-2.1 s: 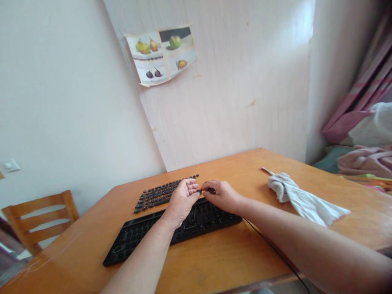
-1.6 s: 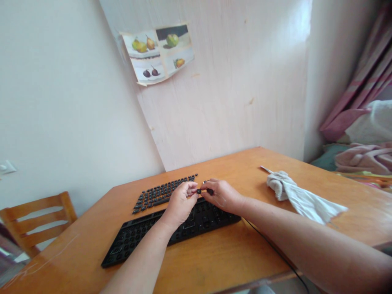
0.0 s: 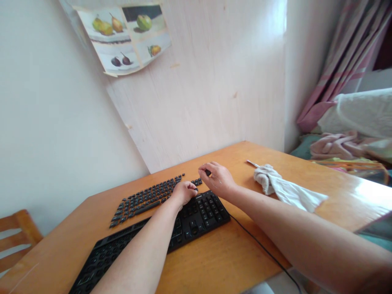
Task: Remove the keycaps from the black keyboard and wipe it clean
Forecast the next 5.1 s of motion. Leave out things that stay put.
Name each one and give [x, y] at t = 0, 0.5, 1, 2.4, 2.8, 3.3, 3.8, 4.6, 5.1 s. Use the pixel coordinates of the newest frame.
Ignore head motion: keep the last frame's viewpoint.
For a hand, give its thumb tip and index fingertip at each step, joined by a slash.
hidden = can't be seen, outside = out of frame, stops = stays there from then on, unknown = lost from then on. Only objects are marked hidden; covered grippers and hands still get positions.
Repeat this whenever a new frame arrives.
wire keycap puller with black handle: [208, 172] [208, 172] [208, 172] [195, 213] [195, 215] [195, 221] [196, 217] [194, 219] [195, 215]
left hand: [197, 194]/[197, 191] [196, 194]/[197, 190] [196, 192]/[197, 190] [178, 195]/[180, 198] [180, 197]/[182, 201] [182, 198]/[184, 200] stops
right hand: [202, 172]/[199, 173] [202, 171]/[199, 172] [202, 171]/[199, 172] [184, 223]/[192, 226] [186, 229]/[192, 229] [187, 234]/[192, 233] [188, 230]/[192, 230] [184, 233]/[191, 232] [188, 228]/[191, 230]

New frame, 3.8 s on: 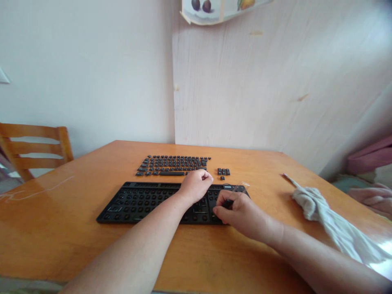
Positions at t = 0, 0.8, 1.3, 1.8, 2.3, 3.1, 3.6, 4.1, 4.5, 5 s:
wire keycap puller with black handle: [228, 203] [225, 204] [228, 201] [234, 191] [231, 219] [239, 192] [238, 189] [239, 187] [238, 188] [257, 171]
small black keycap: hidden hidden [216, 216] [216, 197] [219, 191] [224, 181] [223, 181] [222, 180] [221, 181] [216, 175]
left hand: [213, 179]/[213, 182] [213, 179]/[213, 182] [212, 180]/[213, 182] [213, 179]/[213, 182] [213, 179]/[213, 183] [223, 180]/[223, 180] [222, 183]/[222, 180] [223, 183]/[225, 181] [221, 184]/[224, 183] [217, 178]/[217, 176]
right hand: [216, 211]/[220, 213] [213, 212]/[218, 214] [217, 209]/[219, 212] [219, 196]/[216, 198] [222, 218]/[219, 219] [228, 186]/[223, 182] [227, 187]/[222, 180] [228, 186]/[222, 181] [227, 186]/[221, 180] [248, 166]/[242, 165]

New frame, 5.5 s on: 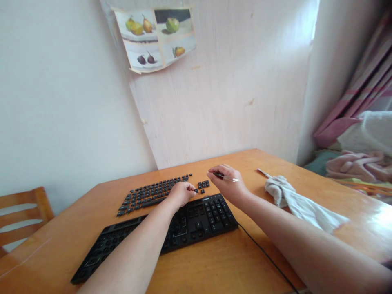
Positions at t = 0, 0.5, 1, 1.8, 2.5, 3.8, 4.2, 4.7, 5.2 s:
wire keycap puller with black handle: [220, 176] [221, 174] [221, 175] [206, 206] [206, 211] [204, 213] [209, 198] stops
left hand: [196, 194]/[195, 192] [197, 196]/[197, 194] [198, 196]/[197, 193] [193, 193]/[193, 196] [194, 198]/[196, 201] [198, 204]/[198, 208] [197, 203]/[197, 209] [199, 201]/[199, 200] [197, 199]/[194, 197]
right hand: [211, 175]/[209, 175] [212, 174]/[210, 174] [211, 174]/[210, 175] [203, 217]/[202, 218] [201, 223]/[200, 225] [189, 225]/[202, 227] [195, 202]/[206, 210] [195, 204]/[201, 207] [197, 200]/[201, 206]

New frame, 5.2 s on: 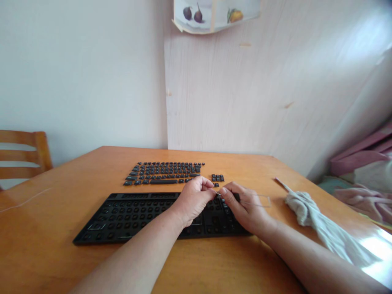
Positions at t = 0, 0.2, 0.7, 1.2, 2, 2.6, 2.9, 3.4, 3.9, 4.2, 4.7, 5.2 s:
wire keycap puller with black handle: [236, 196] [240, 192] [233, 194] [236, 187] [227, 184] [223, 184] [224, 185] [227, 182] stops
small black keycap: [217, 194] [216, 193] [215, 190] [225, 183] hidden hidden hidden [220, 186] hidden hidden hidden [220, 184]
left hand: [219, 191]/[214, 188] [216, 193]/[213, 188] [216, 192]/[213, 184] [213, 189]/[210, 183] [209, 185]/[207, 180] stops
right hand: [223, 193]/[223, 200] [228, 185]/[227, 195] [222, 194]/[219, 187] [227, 187]/[220, 183] [224, 185]/[219, 178] [222, 186]/[217, 179] [222, 186]/[217, 178] [223, 185]/[220, 179] [222, 186]/[219, 181] [222, 186]/[220, 182] stops

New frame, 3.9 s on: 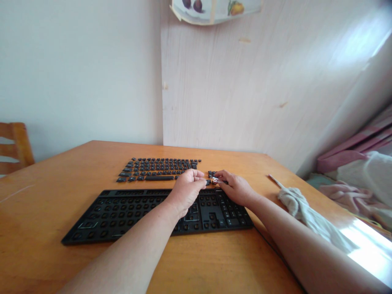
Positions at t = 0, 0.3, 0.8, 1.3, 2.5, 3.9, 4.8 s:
wire keycap puller with black handle: [222, 181] [222, 181] [222, 181] [224, 179] [231, 172] [220, 174] [222, 174]
small black keycap: hidden hidden hidden [217, 180] [222, 174] [216, 183] [214, 185]
left hand: [207, 182]/[205, 177] [207, 182]/[205, 177] [208, 182]/[205, 177] [207, 182]/[205, 177] [204, 176]/[201, 173] [196, 172]/[195, 171] [197, 173]/[196, 172]
right hand: [219, 183]/[216, 178] [219, 182]/[216, 178] [220, 183]/[217, 179] [221, 181]/[219, 179] [223, 176]/[224, 179] [218, 181]/[218, 182] [216, 179]/[221, 181]

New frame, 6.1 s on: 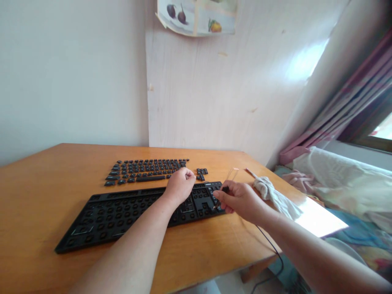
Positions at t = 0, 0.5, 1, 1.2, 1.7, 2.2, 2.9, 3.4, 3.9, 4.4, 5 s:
wire keycap puller with black handle: [225, 189] [218, 194] [221, 196] [224, 196] [234, 190] [225, 187] [219, 183] [218, 182] [221, 171] [216, 172] [214, 174]
small black keycap: hidden hidden hidden hidden [220, 197] [211, 186] [205, 181] [205, 181] [211, 174] [208, 176] [206, 179]
left hand: [194, 178]/[195, 179] [193, 178]/[194, 179] [196, 180]/[195, 182] [196, 181]/[195, 182] [196, 180]/[196, 181] [211, 183]/[211, 185] [207, 177]/[206, 180] [205, 178]/[206, 179] [195, 174]/[195, 173] [189, 184]/[193, 184] [190, 184]/[192, 185]
right hand: [215, 194]/[219, 198] [210, 199]/[215, 203] [213, 199]/[217, 205] [216, 198]/[218, 205] [223, 187]/[226, 195] [215, 187]/[215, 189] [211, 185]/[207, 178] [210, 185]/[205, 179] [213, 178]/[211, 175] [210, 180]/[209, 177] [209, 181]/[207, 179]

